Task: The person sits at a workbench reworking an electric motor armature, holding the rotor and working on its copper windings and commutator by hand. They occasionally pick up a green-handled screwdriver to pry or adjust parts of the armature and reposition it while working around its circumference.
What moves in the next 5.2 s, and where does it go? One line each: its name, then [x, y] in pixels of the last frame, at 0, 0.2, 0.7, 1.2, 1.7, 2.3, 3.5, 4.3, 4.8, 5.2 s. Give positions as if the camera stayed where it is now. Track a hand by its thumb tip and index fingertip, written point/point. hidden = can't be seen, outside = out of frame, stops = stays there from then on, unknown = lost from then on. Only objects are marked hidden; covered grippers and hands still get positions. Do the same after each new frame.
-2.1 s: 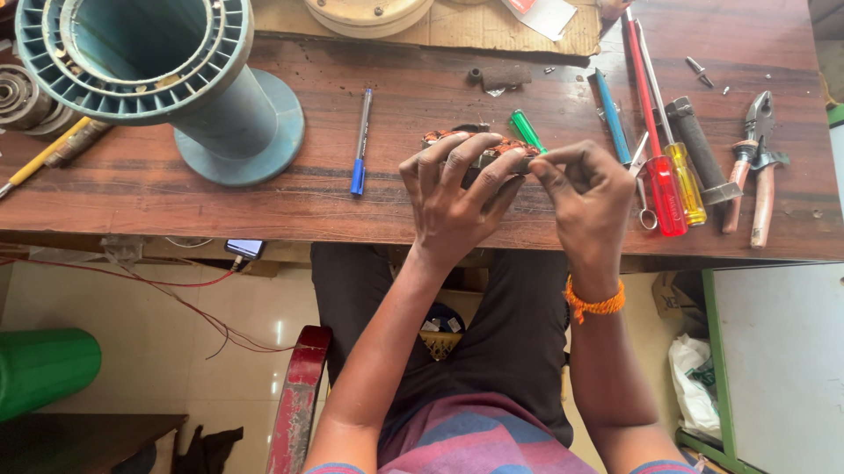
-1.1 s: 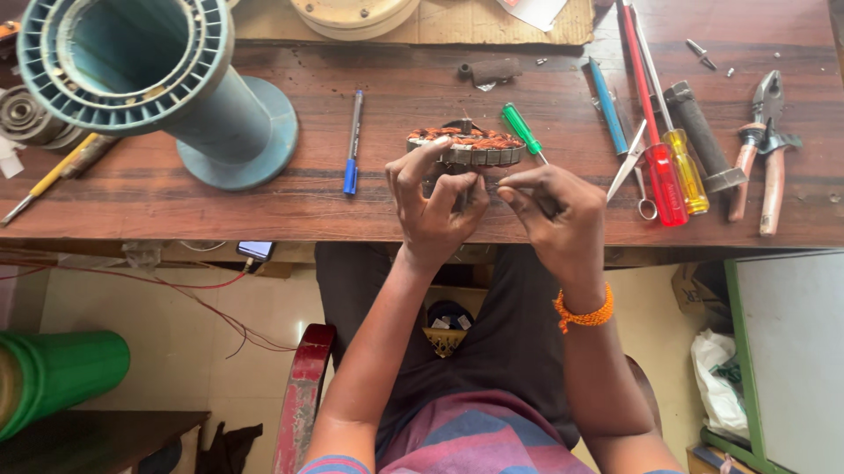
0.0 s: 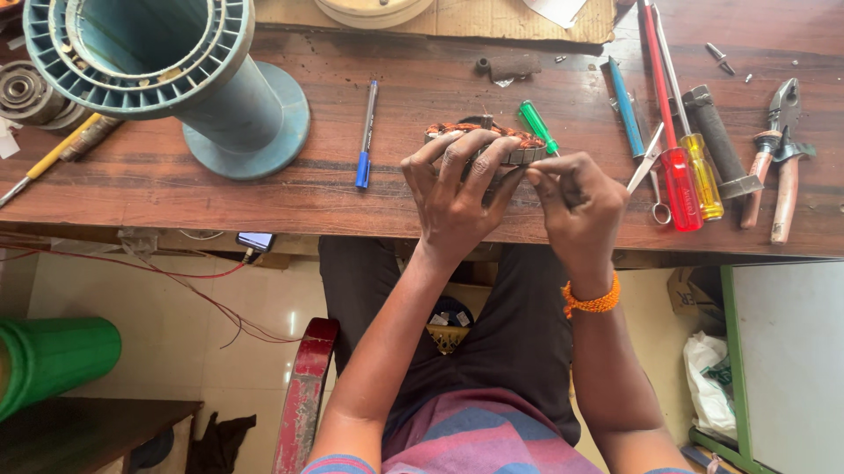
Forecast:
left hand: [524, 170]/[511, 142] [519, 167]/[511, 140] [469, 170]/[514, 138] [475, 165]/[510, 140] [487, 182]/[506, 173] [484, 171]/[472, 178] [494, 170]/[503, 147] [491, 179]/[501, 173] [494, 177]/[499, 170] [482, 174]/[479, 171]
right hand: [531, 169]/[540, 168] [527, 171]/[536, 170] [545, 160]/[549, 153] [510, 186]/[512, 177] [498, 194]/[505, 188] [515, 162]/[522, 155] [505, 183]/[507, 179] [511, 187]/[511, 183] [521, 182]/[520, 177] [496, 194]/[498, 192]

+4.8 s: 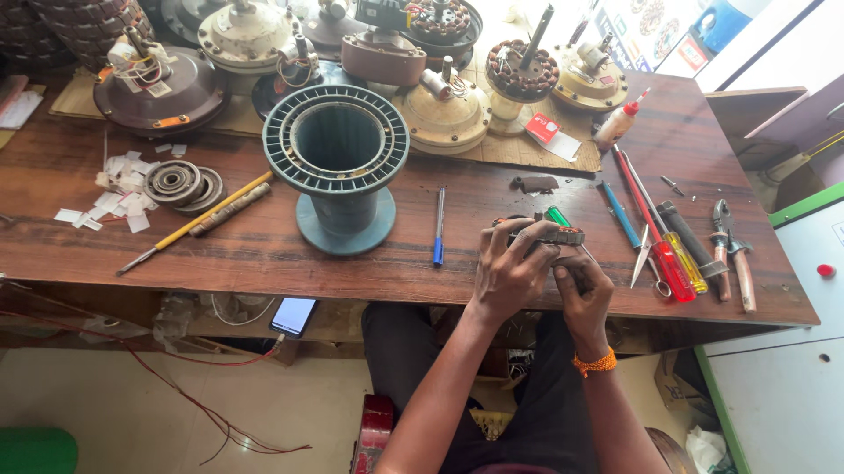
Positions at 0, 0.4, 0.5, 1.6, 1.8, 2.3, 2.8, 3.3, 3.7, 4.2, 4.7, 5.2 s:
left hand: [547, 256]/[553, 251] [538, 254]/[539, 251] [534, 253]/[534, 250] [523, 261]/[520, 259] [522, 261]/[520, 260] [527, 255]/[525, 253] [542, 255]/[540, 255] [540, 253]/[540, 255] [548, 257]/[564, 230] [548, 263]/[563, 258] [531, 254]/[525, 258] [553, 260]/[556, 234]
right hand: [557, 265]/[556, 261] [539, 274]/[540, 273] [536, 276]/[536, 274] [518, 298]/[514, 294] [518, 297]/[514, 293] [526, 292]/[525, 287] [563, 235]/[567, 226] [559, 215]/[562, 210] [571, 257]/[573, 253] [540, 280]/[546, 276] [552, 234]/[556, 227] [569, 227]/[571, 221]

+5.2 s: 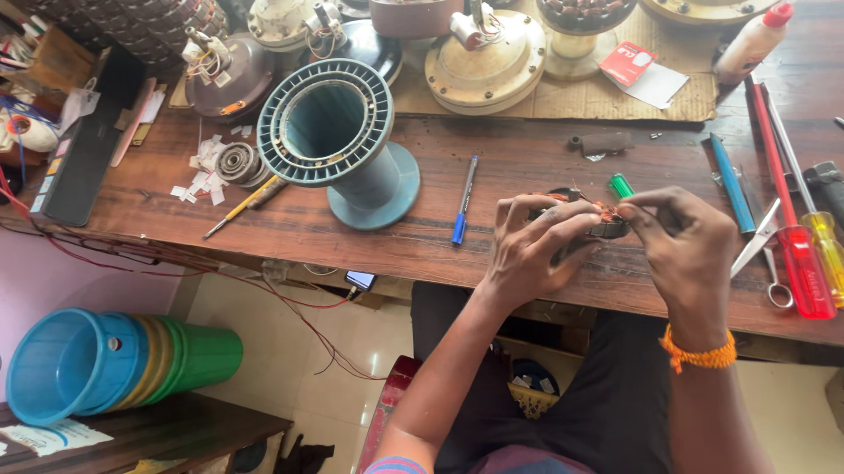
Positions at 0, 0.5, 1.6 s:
left hand: [594, 247]/[590, 218] [585, 241]/[586, 221] [566, 236]/[553, 240]
right hand: [623, 206]/[628, 198] [600, 246]/[607, 245] [590, 197]/[592, 192]

